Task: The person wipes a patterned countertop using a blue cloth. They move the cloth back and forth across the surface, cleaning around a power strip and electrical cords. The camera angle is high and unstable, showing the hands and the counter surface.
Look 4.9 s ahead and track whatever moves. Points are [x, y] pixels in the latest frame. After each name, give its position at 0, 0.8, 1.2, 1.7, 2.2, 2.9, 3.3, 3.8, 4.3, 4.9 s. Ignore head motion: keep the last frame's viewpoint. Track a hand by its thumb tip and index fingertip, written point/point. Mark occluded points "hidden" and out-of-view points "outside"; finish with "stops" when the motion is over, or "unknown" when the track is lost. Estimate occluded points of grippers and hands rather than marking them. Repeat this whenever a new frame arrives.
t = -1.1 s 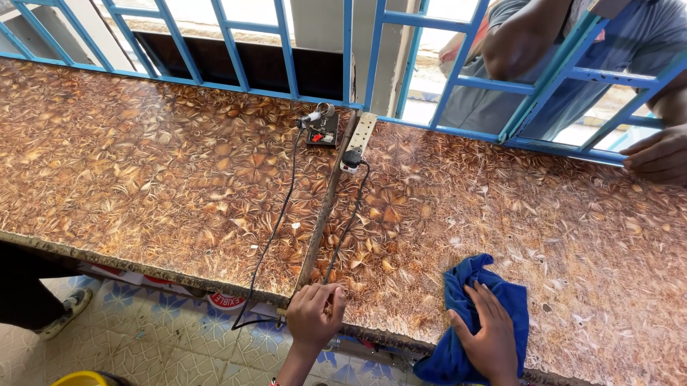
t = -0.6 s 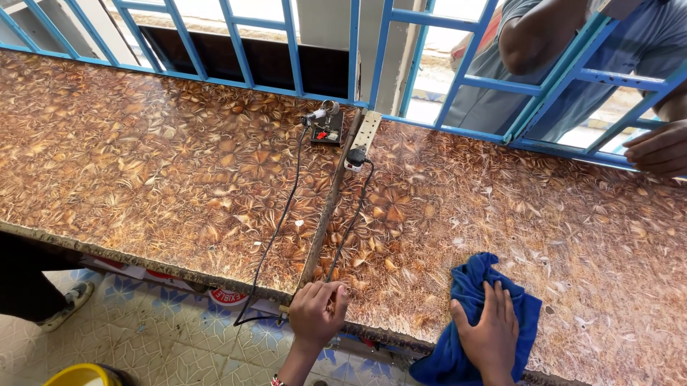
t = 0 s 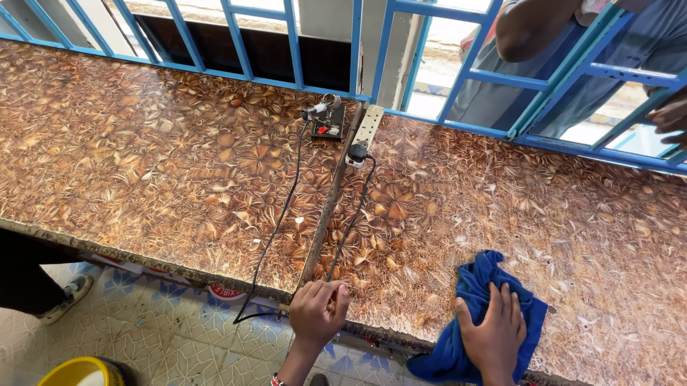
blue cloth: [485, 318] [438, 302] [424, 270] [395, 239] [380, 314] [458, 324] [581, 336] stops
left hand: [342, 289]/[343, 286] [343, 285]/[345, 283] [342, 281]/[344, 280] [339, 287]/[340, 284] [331, 300]/[339, 294] [333, 291]/[334, 304] [336, 288]/[344, 297] [338, 291]/[345, 298] [341, 290]/[346, 294] [338, 289]/[340, 293]
right hand: [459, 300]/[493, 284] [399, 313]/[415, 271] [391, 233]/[402, 208] [355, 219]/[376, 195] [353, 338]/[338, 302] [465, 315]/[469, 287] [582, 307]/[614, 308] [571, 321]/[593, 307] [560, 310]/[596, 307] [565, 309]/[596, 305]

